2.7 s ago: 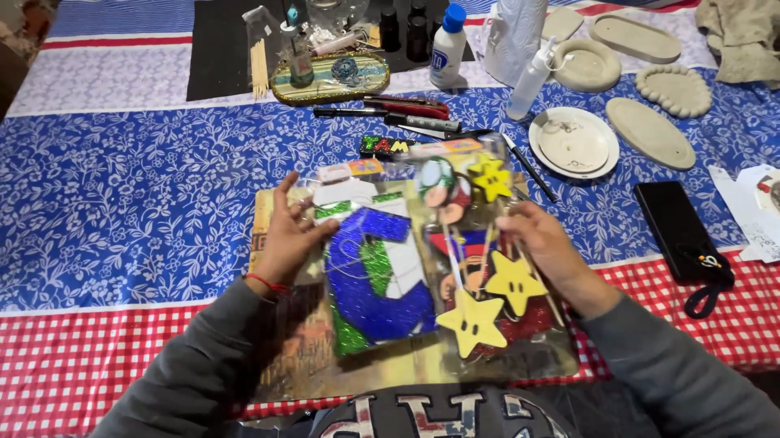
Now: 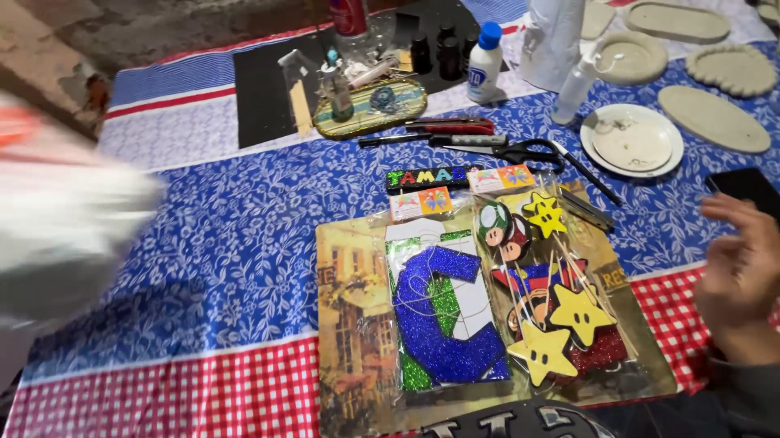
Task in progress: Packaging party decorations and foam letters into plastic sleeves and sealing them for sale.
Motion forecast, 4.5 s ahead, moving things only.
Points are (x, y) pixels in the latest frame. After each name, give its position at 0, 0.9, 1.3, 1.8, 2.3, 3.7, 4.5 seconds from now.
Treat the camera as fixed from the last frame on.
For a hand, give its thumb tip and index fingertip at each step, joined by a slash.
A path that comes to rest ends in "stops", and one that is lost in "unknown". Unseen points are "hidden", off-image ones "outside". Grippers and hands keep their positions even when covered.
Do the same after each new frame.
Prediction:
white plastic shopping bag with orange logo: (61, 219) (316, 235) (310, 247) (305, 248) (238, 201) (180, 168) (180, 168)
clear plastic sleeve: hidden hidden (302, 228) (322, 178) (414, 127) (411, 219) (420, 250)
left hand: (80, 135)/(41, 121) (304, 338)/(276, 321) (292, 335)/(276, 318) (270, 311)/(170, 249) (95, 92)/(79, 85) (404, 276)/(341, 212) (393, 273)/(329, 190)
right hand: (732, 224)/(715, 213) (378, 251)/(373, 242) (333, 225)/(324, 215) (360, 139)/(362, 135) (471, 109)/(469, 121) (491, 207)/(475, 207) (503, 253)/(505, 253)

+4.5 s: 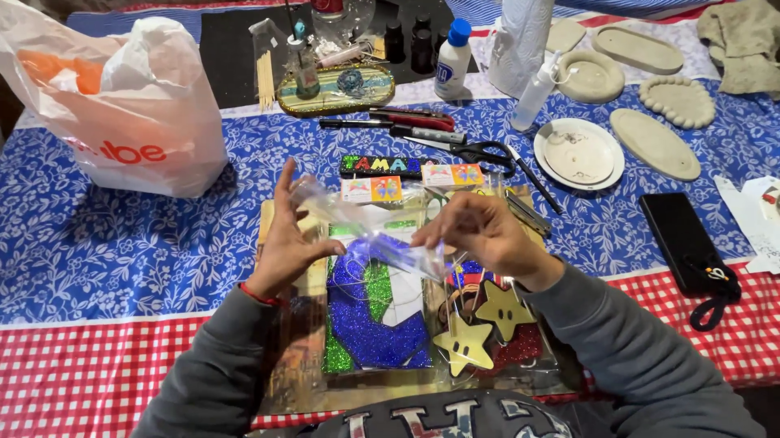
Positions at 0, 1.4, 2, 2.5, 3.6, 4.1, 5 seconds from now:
clear plastic sleeve: (369, 229) (392, 244) (391, 237) (372, 243) (376, 239) (400, 250) (414, 250)
black TAMARA name topper on sticks: (388, 164) (388, 164) (388, 164) (388, 164) (388, 164) (388, 164) (379, 96)
left hand: (342, 250)/(289, 162) (291, 360)/(294, 340) (383, 257)/(373, 199) (339, 199)/(350, 215) (334, 226)/(339, 214) (315, 218)/(322, 199) (299, 207)/(330, 217)
right hand: (447, 238)/(447, 238) (500, 144)/(497, 143) (441, 107)/(442, 109) (404, 209)/(403, 188) (432, 188)/(427, 185) (409, 200)/(415, 204) (393, 120)/(392, 80)

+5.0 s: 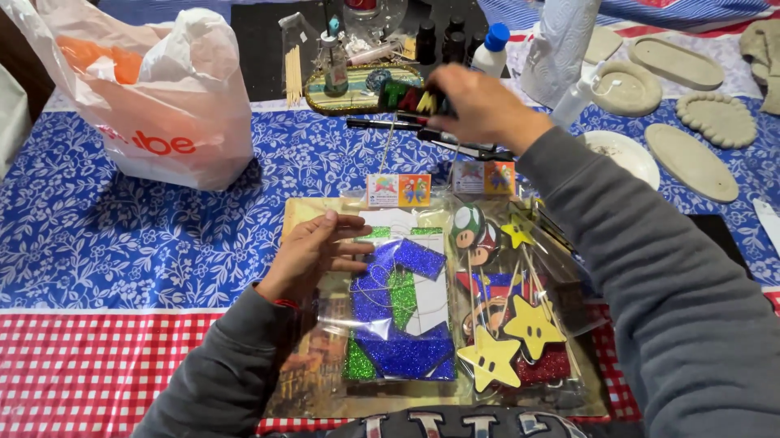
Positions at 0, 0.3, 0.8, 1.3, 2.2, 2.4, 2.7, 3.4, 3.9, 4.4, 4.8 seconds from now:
clear plastic sleeve: (445, 262) (450, 265) (449, 269) (450, 274) (455, 287) (449, 285) (445, 276) (443, 255) (492, 219) (458, 243) (526, 233)
black TAMARA name topper on sticks: (420, 100) (475, 117) (442, 271) (444, 264) (392, 233) (387, 229) (383, 213) (365, 213) (319, 235) (319, 266) (319, 266)
left hand: (330, 210)/(359, 221) (326, 207)/(362, 211) (327, 206)/(368, 208) (337, 216)/(366, 212) (344, 227)/(355, 211) (344, 221)/(356, 207) (335, 194)/(346, 174) (299, 197)/(312, 175) (257, 232)/(272, 220) (350, 253)/(321, 191) (410, 240)/(419, 220)
right hand: (431, 125)/(435, 83) (458, 131)/(458, 112) (431, 270)/(433, 261) (440, 249)/(435, 238) (387, 224)/(393, 215) (385, 221)/(386, 212) (405, 217)/(394, 182) (551, 202)/(544, 206) (630, 116)/(624, 117) (544, 169)/(541, 167) (724, 146)/(697, 151)

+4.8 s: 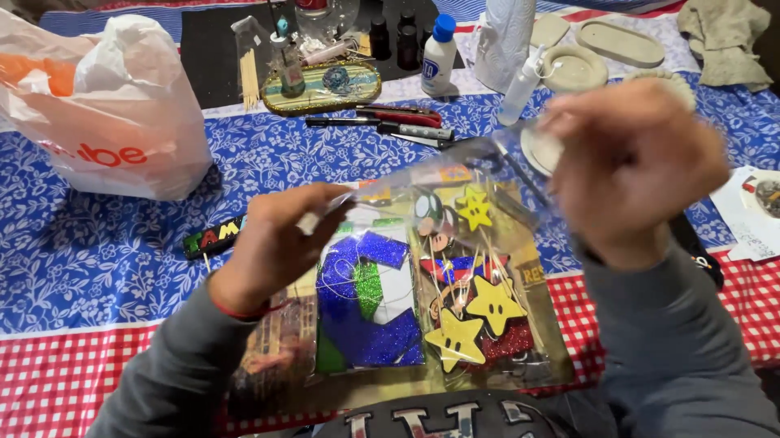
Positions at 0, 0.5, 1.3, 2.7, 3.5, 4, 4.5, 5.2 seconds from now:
clear plastic sleeve: (445, 195) (386, 206) (377, 233) (379, 213) (369, 241) (366, 275) (376, 268) (404, 254)
black-handled scissors: (457, 148) (457, 148) (457, 148) (457, 148) (457, 148) (453, 150) (499, 146) (514, 198)
left hand: (349, 217)/(355, 197) (348, 216)/(356, 213) (363, 242)/(370, 207) (325, 200)/(327, 206) (312, 230)/(321, 215) (300, 237)/(329, 210) (297, 226)/(322, 195) (329, 222)/(351, 195)
right hand: (586, 91)/(567, 99) (468, 236)/(436, 174) (405, 247)/(394, 242) (438, 190)/(437, 191) (430, 253)/(423, 244) (476, 172)/(462, 145) (512, 155)/(508, 144) (464, 234)/(471, 217)

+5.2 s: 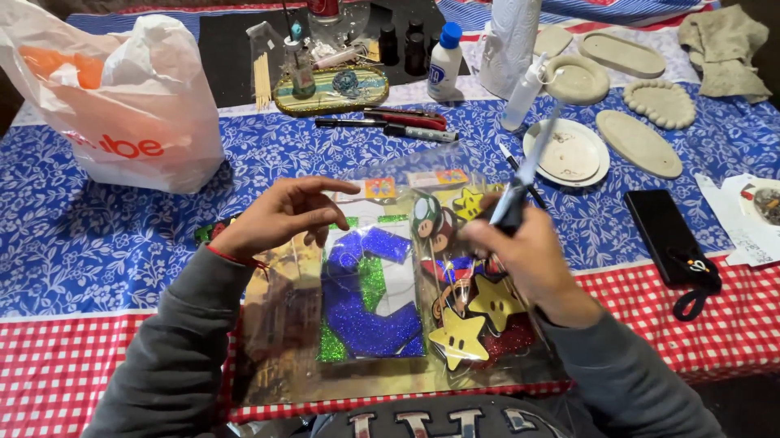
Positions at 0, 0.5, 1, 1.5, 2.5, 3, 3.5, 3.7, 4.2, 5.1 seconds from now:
packet of blue and green glitter foam letters: (370, 280) (370, 280) (370, 280) (370, 280) (370, 280) (370, 280) (370, 280) (370, 280) (335, 293) (321, 167)
packet of Mario star and mushroom toppers: (470, 275) (475, 275) (474, 279) (478, 281) (437, 225) (376, 271) (373, 278) (374, 281) (377, 279) (335, 120)
clear plastic sleeve: (408, 249) (586, 316) (601, 342) (595, 337) (562, 345) (548, 349) (549, 339) (547, 339) (547, 339) (504, 301)
black-handled scissors: (517, 195) (732, 254) (756, 279) (726, 271) (688, 279) (665, 285) (649, 265) (651, 259) (653, 260) (597, 199)
left hand: (336, 215)/(358, 190) (441, 179)/(425, 168) (446, 201)/(418, 179) (450, 206)/(424, 187) (313, 129)/(260, 54) (367, 160)/(364, 150) (365, 182)/(359, 181) (364, 186)/(349, 178) (355, 185)/(350, 182) (255, 102)/(201, 95)
right hand: (468, 231)/(475, 215) (723, 283)/(704, 261) (734, 311)/(721, 294) (706, 303)/(688, 296) (672, 313)/(652, 296) (649, 318)/(628, 301) (633, 303)/(614, 285) (633, 300)/(614, 279) (641, 301)/(617, 279) (567, 241)/(561, 234)

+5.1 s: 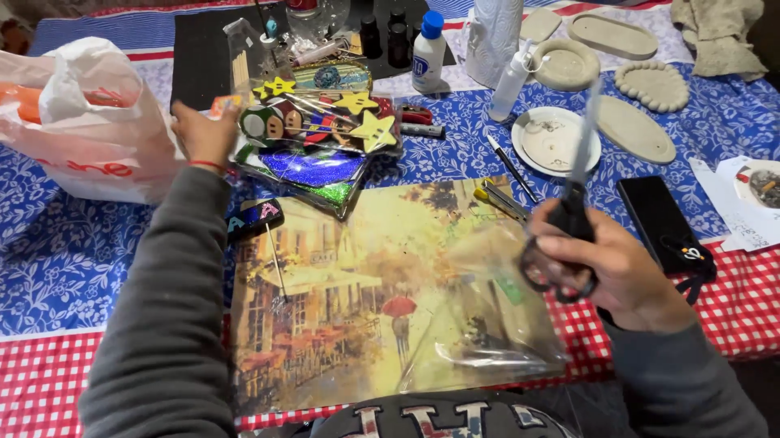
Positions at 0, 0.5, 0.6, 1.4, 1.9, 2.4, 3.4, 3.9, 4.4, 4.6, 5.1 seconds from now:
clear plastic sleeve: (487, 304) (422, 239) (414, 228) (397, 258) (401, 264) (396, 275) stops
black-handled scissors: (573, 201) (539, 104) (545, 110) (477, 239) (505, 245) (506, 332) (502, 287) (491, 276) (481, 258) (478, 253) (452, 211)
left hand: (233, 108)/(176, 103) (405, 271)/(413, 216) (369, 267)/(382, 243) (428, 311)/(424, 278) (426, 287)/(419, 281) (428, 288)/(412, 275) (456, 332)/(424, 259) (456, 339)/(439, 266) (459, 345)/(445, 269) stops
right hand: (548, 241)/(542, 233) (491, 141)/(482, 130) (499, 144)/(490, 132) (451, 268)/(450, 261) (497, 270)/(483, 263) (536, 362)/(500, 369) (534, 290)/(494, 321) (531, 288)/(496, 310) (513, 261)/(486, 288) (506, 258)/(473, 276) (476, 216)/(470, 229)

